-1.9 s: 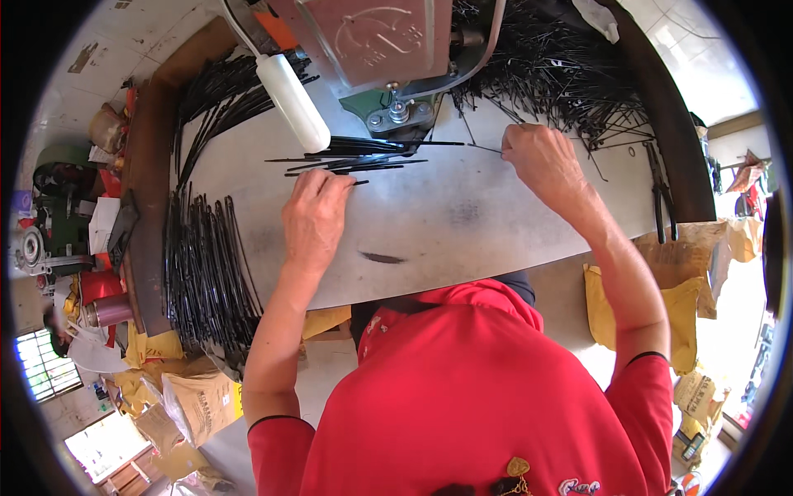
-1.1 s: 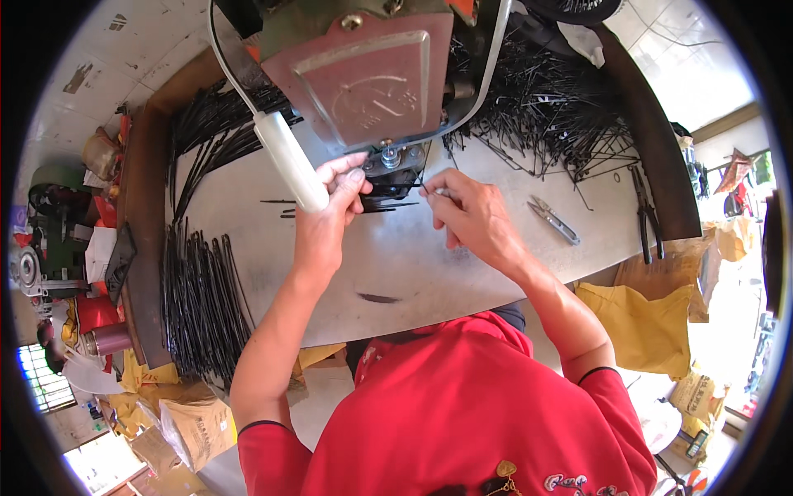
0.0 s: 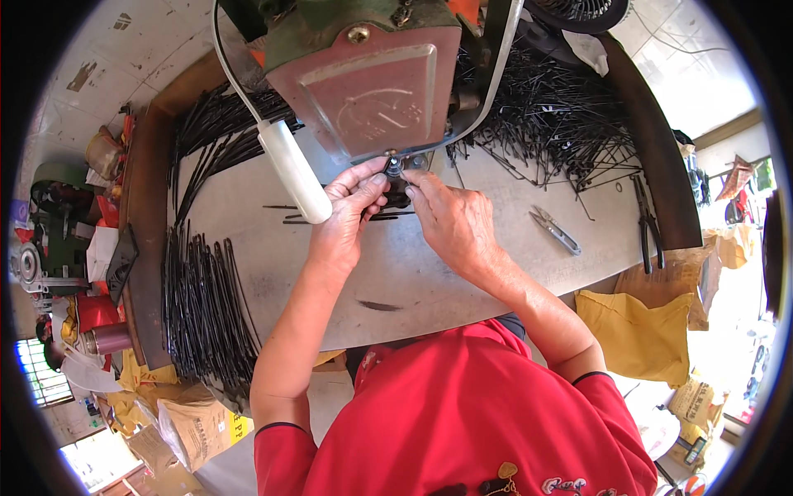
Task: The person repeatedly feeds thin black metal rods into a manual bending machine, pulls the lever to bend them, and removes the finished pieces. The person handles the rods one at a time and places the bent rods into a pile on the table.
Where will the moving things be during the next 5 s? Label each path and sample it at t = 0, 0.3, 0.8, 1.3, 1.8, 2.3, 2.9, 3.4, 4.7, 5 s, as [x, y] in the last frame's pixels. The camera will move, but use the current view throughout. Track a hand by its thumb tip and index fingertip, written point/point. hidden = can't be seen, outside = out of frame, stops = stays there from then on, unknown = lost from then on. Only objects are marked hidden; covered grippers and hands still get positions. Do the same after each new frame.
short black metal rod: [369, 186] [368, 186] [377, 190] [383, 197] [390, 205] [398, 213] [428, 228] [450, 240] [415, 202] [413, 203]
long black metal rib: hidden hidden hidden hidden hidden [232, 162] [232, 163] [262, 153] [379, 234] [374, 232]
left hand: [383, 178]/[383, 163] [383, 176]/[383, 163] [389, 189]/[386, 172] [383, 181]/[383, 167] [381, 179]/[379, 171] [396, 210]/[396, 203] [270, 161]/[268, 151] [326, 158]/[328, 143] [386, 180]/[387, 163] [382, 178]/[384, 164]
right hand: [416, 194]/[416, 181] [417, 191]/[416, 177] [418, 205]/[415, 186] [422, 189]/[419, 178] [416, 189]/[414, 180] [434, 226]/[432, 201] [467, 259]/[445, 222] [444, 221]/[436, 218] [407, 189]/[406, 189] [405, 191]/[403, 191]

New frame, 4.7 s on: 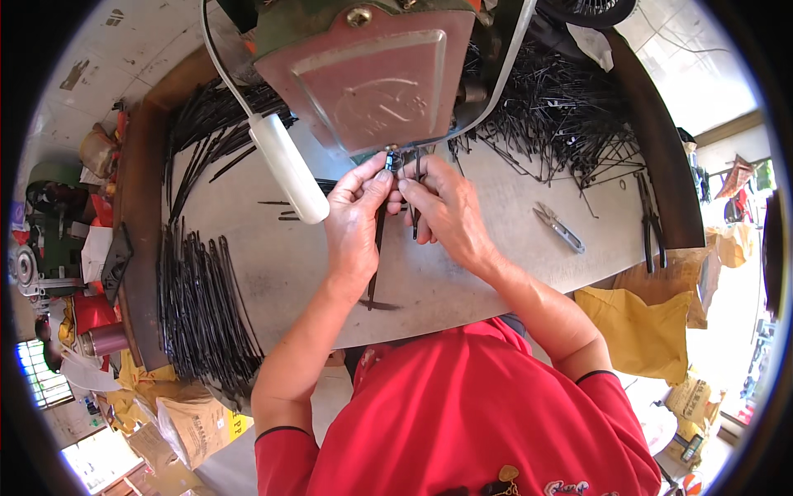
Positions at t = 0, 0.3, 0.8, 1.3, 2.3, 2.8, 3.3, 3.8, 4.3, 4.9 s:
short black metal rod: [416, 198] [414, 200] [415, 198] [415, 192] [403, 190] [418, 189] [427, 204] [428, 203] [430, 192] [437, 156]
long black metal rib: [379, 233] [375, 231] [380, 233] [406, 235] [397, 237] [394, 226] [383, 215] [386, 221] [389, 214] [343, 165]
left hand: [386, 176]/[387, 157] [382, 173]/[384, 158] [386, 173]/[385, 162] [395, 216]/[394, 205] [398, 233]/[389, 199] [396, 239]/[393, 202] [378, 222]/[382, 207] [378, 224]/[386, 209] [384, 227]/[380, 206] [353, 165]/[338, 160]
right hand: [408, 185]/[407, 185] [406, 187]/[404, 187] [408, 182]/[408, 185] [408, 187]/[407, 189] [401, 195]/[393, 184] [408, 203]/[406, 193] [433, 186]/[424, 186] [438, 189]/[425, 181] [435, 177]/[426, 181] [453, 148]/[440, 152]

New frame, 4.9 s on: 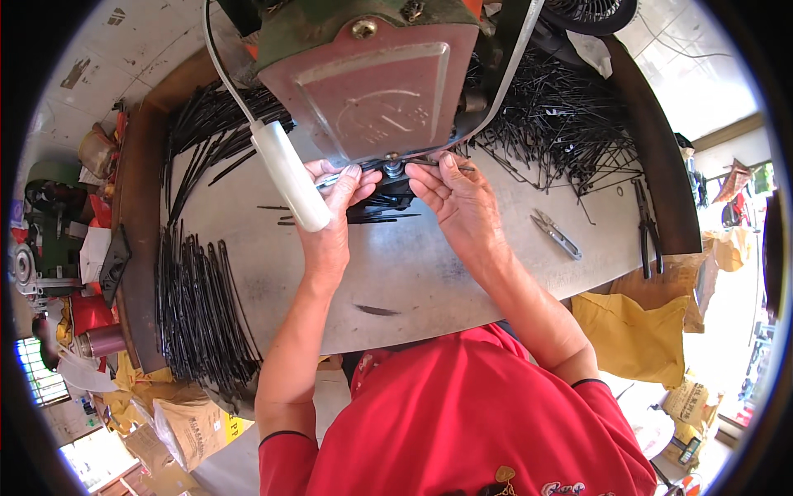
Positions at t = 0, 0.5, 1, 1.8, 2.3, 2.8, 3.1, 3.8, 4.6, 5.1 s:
long black metal rib: [343, 172] [343, 175] [349, 169] [320, 260] [346, 263] [381, 245] stops
left hand: [352, 171]/[338, 165] [351, 169]/[340, 167] [351, 167]/[323, 154] [295, 184]/[301, 177] [331, 194]/[337, 189] [384, 181]/[382, 175] [386, 172]/[383, 167] stops
right hand: [452, 155]/[438, 158] [451, 157]/[438, 158] [459, 139]/[452, 142] [578, 176]/[578, 172] [565, 162]/[553, 145] [420, 193]/[422, 204] [408, 173]/[404, 183] [403, 165]/[397, 172] stops

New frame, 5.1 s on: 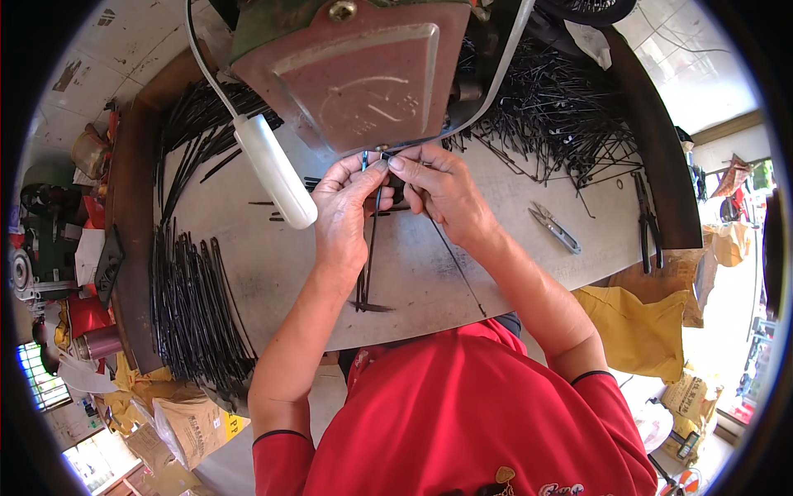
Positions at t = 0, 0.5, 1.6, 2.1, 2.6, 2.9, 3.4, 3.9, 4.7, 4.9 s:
long black metal rib: [372, 236] [381, 243] [402, 232] [404, 233] [387, 242] [381, 249] [253, 291] hidden hidden hidden
short black metal rod: hidden hidden hidden hidden hidden hidden hidden [360, 214] [377, 208] [349, 207]
short thin hooked wire: hidden hidden hidden hidden hidden hidden hidden [487, 184] [475, 201] [438, 245]
left hand: [380, 163]/[377, 158] [386, 184]/[375, 186] [389, 166]/[373, 170] [390, 167]/[376, 172] [386, 168]/[371, 173] [384, 175]/[365, 181] [267, 253]/[253, 237] [365, 232]/[368, 218] [397, 207]/[398, 193] [368, 202]/[370, 185]
right hand: [399, 160]/[393, 169] [409, 180]/[404, 189] [409, 170]/[396, 176] [408, 172]/[396, 179] [406, 172]/[394, 182] [405, 175]/[395, 189] [456, 185]/[457, 179] [505, 184]/[509, 184] [471, 220]/[471, 219] [454, 244]/[460, 243]

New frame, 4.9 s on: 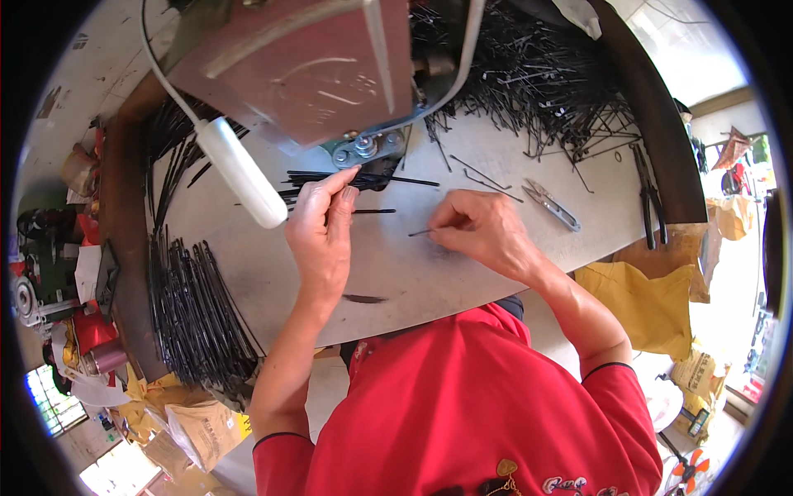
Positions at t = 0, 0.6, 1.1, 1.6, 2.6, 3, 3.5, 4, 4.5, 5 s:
short black metal rod: [332, 198] [338, 169] [339, 172] [341, 173] [344, 174] [361, 188] [385, 206] [461, 211] [432, 220] [398, 178]
short thin hooked wire: [428, 231] [383, 161] [384, 161] [384, 162] [383, 162] hidden hidden hidden [405, 208] hidden
long black metal rib: hidden hidden hidden hidden hidden hidden [209, 158] [209, 158] [229, 175] [351, 219]
left hand: [351, 191]/[352, 174] [352, 158]/[353, 143] [352, 159]/[355, 145] [354, 162]/[356, 145] [357, 164]/[356, 146] [354, 169]/[357, 150] [371, 177]/[375, 173] [274, 152]/[273, 140] [269, 136]/[263, 130] [353, 161]/[352, 146]
right hand: [445, 228]/[451, 227] [394, 170]/[396, 159] [395, 171]/[396, 159] [396, 175]/[395, 159] [395, 174]/[393, 157] [395, 171]/[394, 157] [404, 191]/[394, 173] [458, 216]/[444, 193] [420, 223]/[418, 217] [388, 160]/[381, 161]

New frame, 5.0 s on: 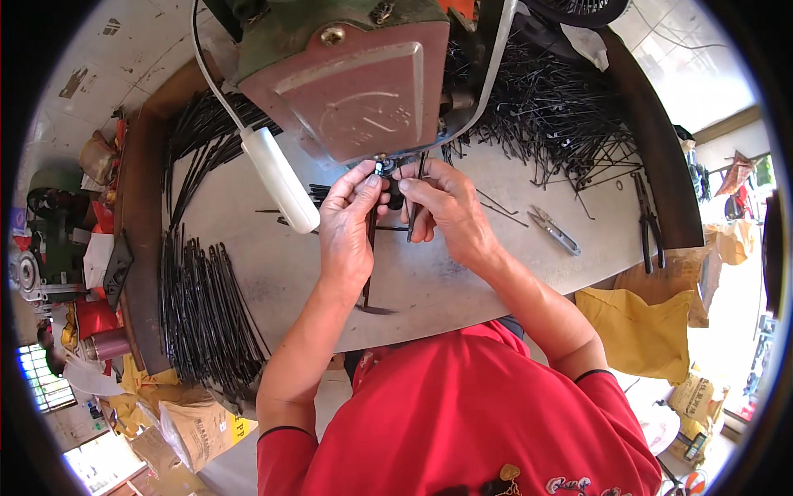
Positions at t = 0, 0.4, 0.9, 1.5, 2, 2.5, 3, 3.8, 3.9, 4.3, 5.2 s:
short black metal rod: [415, 198] [411, 201] [409, 200] [410, 202] [410, 201] [408, 202] [419, 200] [398, 198] [394, 194] stops
long black metal rib: [370, 233] [370, 232] [378, 233] [379, 232] [379, 234] [380, 233] [364, 237] [393, 241] stops
left hand: [374, 180]/[374, 166] [378, 179]/[378, 165] [378, 181]/[378, 167] [378, 180]/[378, 166] [379, 180]/[378, 166] [379, 182]/[378, 168] [375, 177]/[371, 173] [386, 211]/[384, 206] [385, 209]/[385, 203] [392, 218]/[383, 203] [395, 223]/[382, 205]
right hand: [408, 181]/[400, 182] [405, 182]/[396, 183] [406, 186]/[400, 187] [407, 185]/[399, 188] [405, 187]/[399, 189] [403, 190]/[399, 187] [399, 180]/[399, 192] [396, 195]/[389, 189] [392, 198]/[386, 190] [389, 197]/[386, 188] [411, 169]/[405, 170]

